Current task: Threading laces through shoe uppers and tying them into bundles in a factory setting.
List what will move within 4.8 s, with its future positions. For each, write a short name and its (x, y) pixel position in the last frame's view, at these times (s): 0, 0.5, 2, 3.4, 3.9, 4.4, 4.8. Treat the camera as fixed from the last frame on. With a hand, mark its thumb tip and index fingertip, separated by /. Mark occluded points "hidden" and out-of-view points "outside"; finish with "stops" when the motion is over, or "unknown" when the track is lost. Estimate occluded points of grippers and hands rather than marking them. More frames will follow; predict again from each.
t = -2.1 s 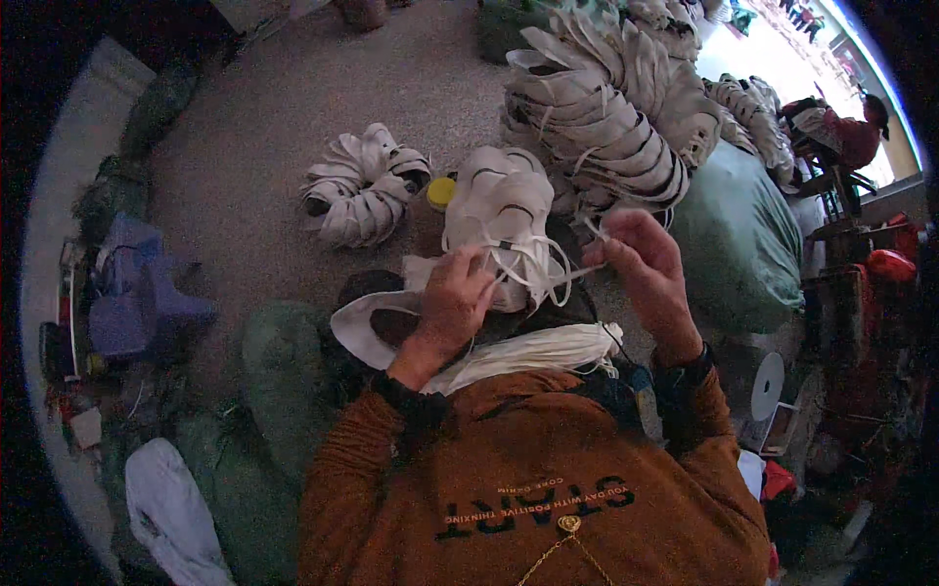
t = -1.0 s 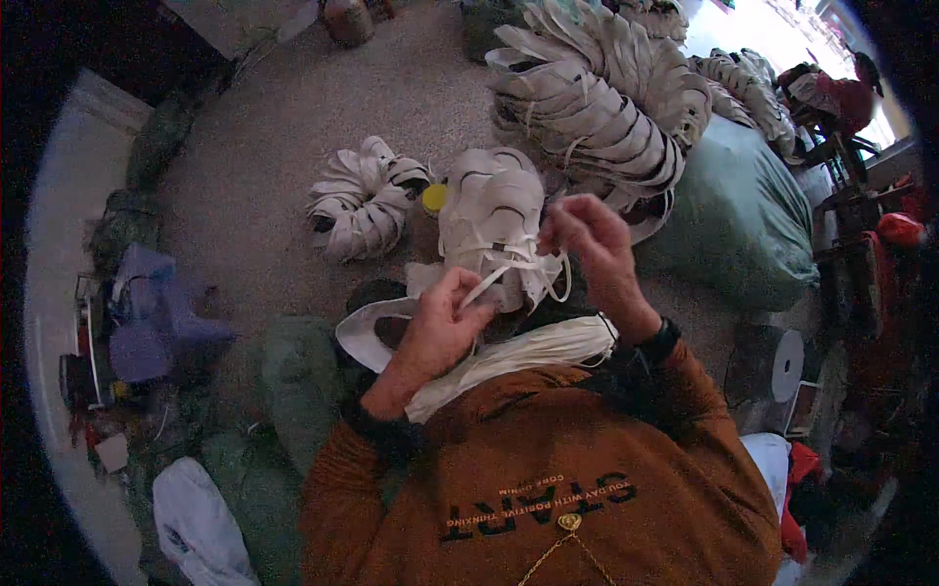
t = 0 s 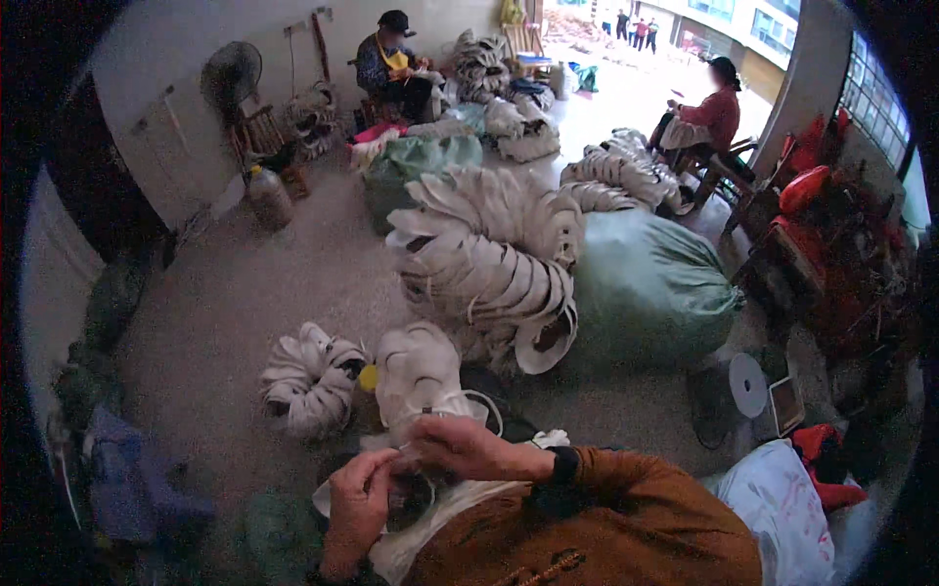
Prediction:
white shoelace: (448, 407) (451, 408) (409, 495) (438, 413) (446, 411) (452, 418) (448, 403)
nested stack of white shoe uppers: (421, 381) (421, 381) (421, 392) (416, 400) (411, 391) stops
left hand: (391, 464)/(394, 456) (412, 469)/(406, 461) (454, 423)/(409, 398) (471, 449)/(468, 440) stops
right hand: (420, 448)/(413, 437) (427, 469)/(420, 459) outside (393, 405)/(380, 402) (464, 397)/(464, 390) (473, 426)/(467, 418) (475, 377)/(473, 374)

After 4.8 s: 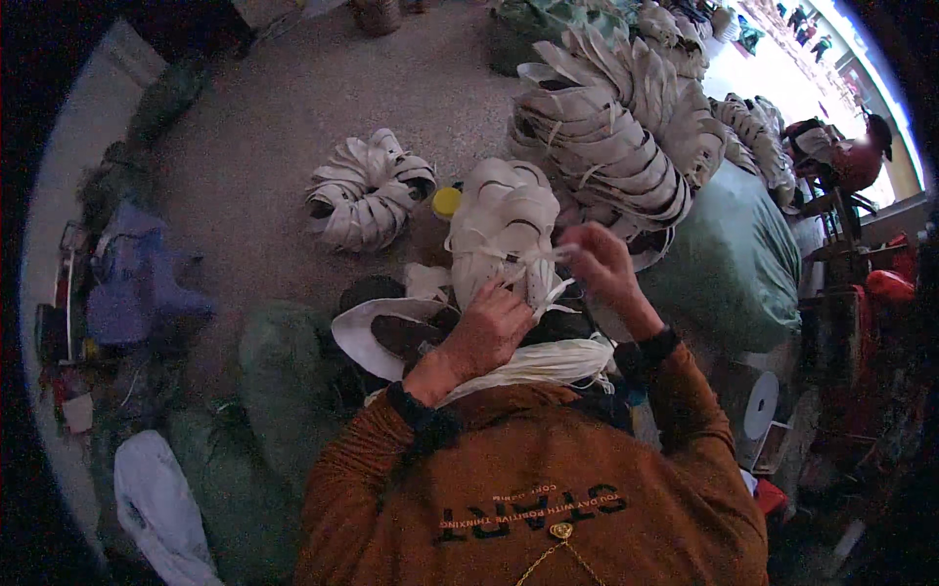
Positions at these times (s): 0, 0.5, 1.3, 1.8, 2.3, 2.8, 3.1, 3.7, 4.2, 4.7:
white shoelace: (534, 264) (538, 269) (518, 279) (551, 330) (510, 288) (499, 296) (508, 271) (526, 267) (528, 287) (520, 305)
left hand: (531, 324)/(531, 315) (536, 312)/(532, 303) (525, 370)/(524, 365) (529, 345)/(521, 343) (537, 358)/(535, 355) (512, 338)/(511, 331) (508, 328)/(510, 318) (509, 329)/(508, 316) (510, 322)/(509, 310) (547, 343)/(547, 359)
right hand: (576, 249)/(574, 245) (553, 230)/(556, 212) (532, 231)/(538, 209) (600, 335)/(593, 351) (537, 288)/(535, 272) (511, 288)/(505, 265) (530, 281)/(525, 262) (545, 274)/(542, 259) (554, 273)/(549, 258) (509, 206)/(514, 187)

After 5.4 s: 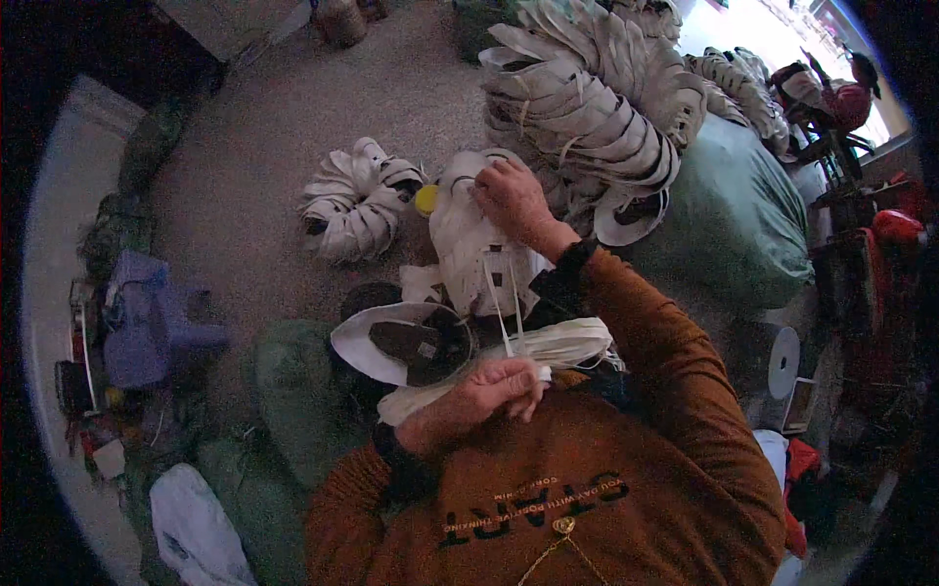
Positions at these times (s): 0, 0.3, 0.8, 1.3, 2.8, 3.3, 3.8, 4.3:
white shoelace: (506, 315) (512, 318) (495, 313) (500, 316) (485, 316) (485, 290) (493, 295) (488, 300)
nested stack of white shoe uppers: (484, 234) (487, 231) (476, 234) (471, 240) (466, 229) (475, 229) stops
left hand: (535, 376)/(538, 399) (551, 391)/(553, 399) (542, 381)/(544, 385) (519, 374)/(533, 397) (538, 422)/(545, 413) (475, 304)/(474, 293) (485, 293)/(481, 293) (478, 287)/(480, 287)
right hand: (480, 191)/(483, 182) (550, 205)/(550, 193) (443, 218)/(440, 188) (440, 203)/(441, 191) (492, 278)/(474, 283) (492, 316)/(483, 315) (509, 329)/(502, 324) (514, 339)/(505, 330)

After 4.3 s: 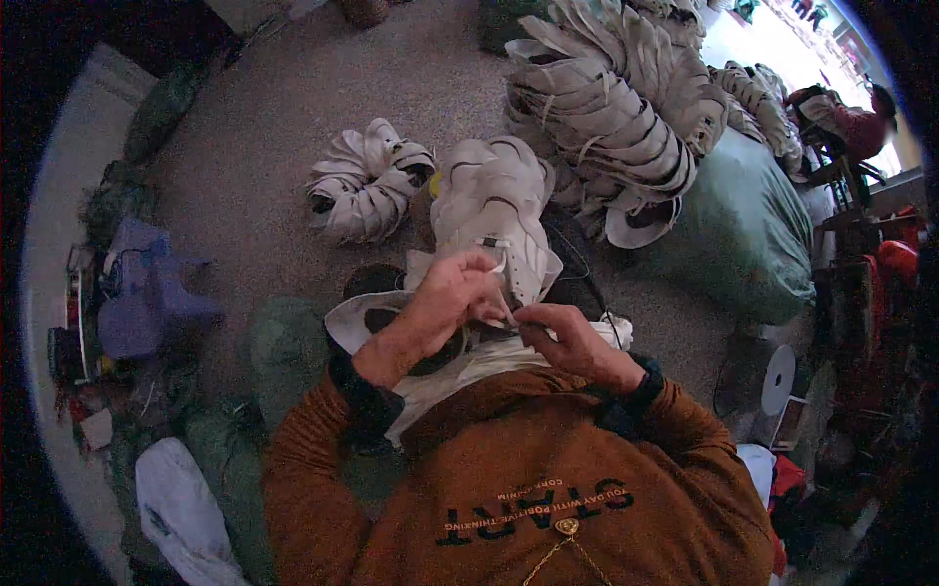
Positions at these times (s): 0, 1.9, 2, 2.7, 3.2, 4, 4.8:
white shoelace: (503, 290) (518, 266) (510, 252) (514, 233) (498, 340) (485, 297) (566, 257)
left hand: (495, 276)/(496, 276) (484, 344)/(489, 366) (479, 339)/(484, 360) (445, 328)/(456, 345) (497, 296)/(501, 292) (485, 315)/(486, 320) (351, 253)/(352, 270)
right hand: (526, 332)/(518, 322) (588, 192)/(575, 171) (588, 173)/(577, 157) (605, 115)/(592, 114) (509, 450)/(497, 438) (489, 261)/(473, 263) (746, 264)/(732, 276)

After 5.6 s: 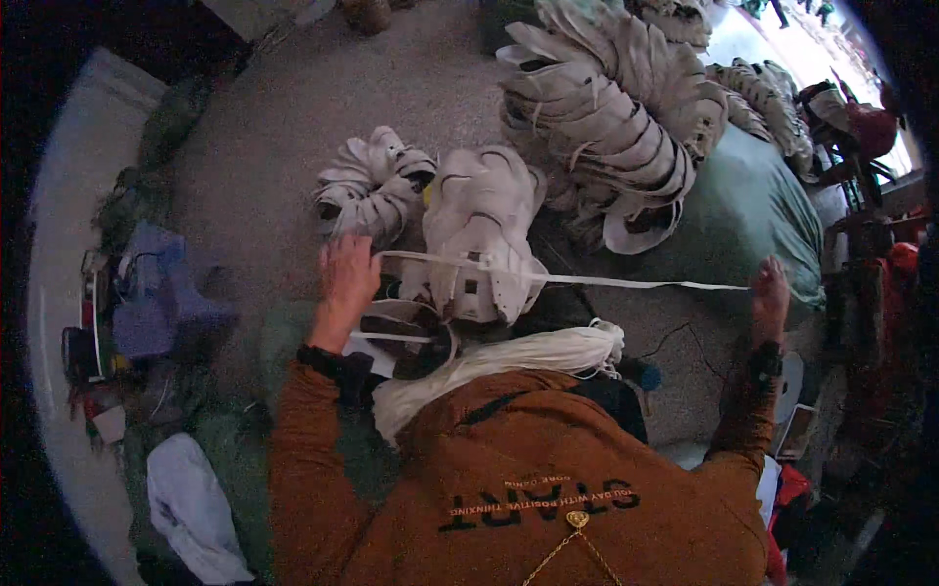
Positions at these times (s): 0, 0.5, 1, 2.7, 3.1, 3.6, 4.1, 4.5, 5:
white shoelace: (536, 277) (478, 279) (421, 290) (408, 290) (413, 302) (465, 275) (473, 273) (481, 276) (443, 291)
left hand: (371, 259)/(362, 257) (474, 303)/(468, 293) (498, 298)/(486, 269) (490, 285)/(497, 277) (346, 359)/(353, 354) (458, 288)/(454, 277) (461, 257)/(456, 244) (473, 282)/(471, 268) (395, 389)/(408, 376)
right hand: (760, 258)/(754, 250) (530, 330)/(524, 329) (516, 276)/(515, 276) (506, 290)/(515, 276) (500, 273)/(505, 256) (501, 270)/(504, 258) (500, 279)/(505, 273) (504, 300)/(514, 285) (511, 287)/(508, 267)

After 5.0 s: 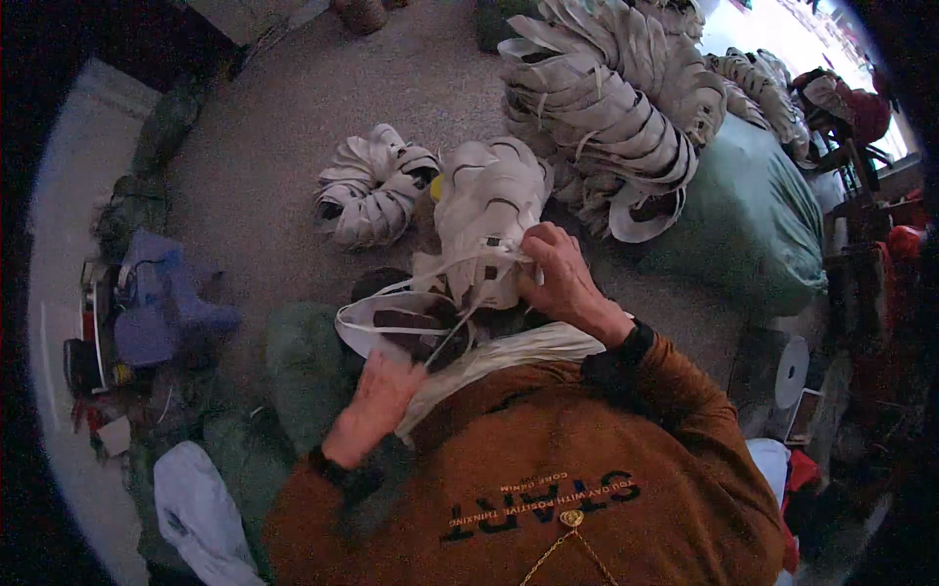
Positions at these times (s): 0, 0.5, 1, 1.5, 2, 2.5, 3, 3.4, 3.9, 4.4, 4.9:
white shoelace: (462, 278) (499, 258) (474, 268) (521, 242) (528, 243) (517, 244) (516, 240) (512, 230) (517, 235) (510, 237) (519, 238)
left hand: (411, 379)/(424, 366) (485, 286)/(473, 258) (451, 291)/(458, 264) (440, 266)/(448, 258) (446, 259)/(443, 253) (470, 248)/(468, 240) (480, 274)/(470, 239) (474, 254)/(468, 235) (468, 253)/(461, 242) (465, 251)/(460, 242) (469, 251)/(467, 248)
right hand: (532, 274)/(529, 254) (535, 280)/(532, 248) (498, 254)/(487, 237) (652, 189)/(632, 195) (670, 206)/(655, 204) (623, 247)/(618, 244) (513, 281)/(497, 257) (504, 267)/(494, 247) (492, 275)/(480, 251) (498, 272)/(486, 254) (488, 262)/(491, 253)

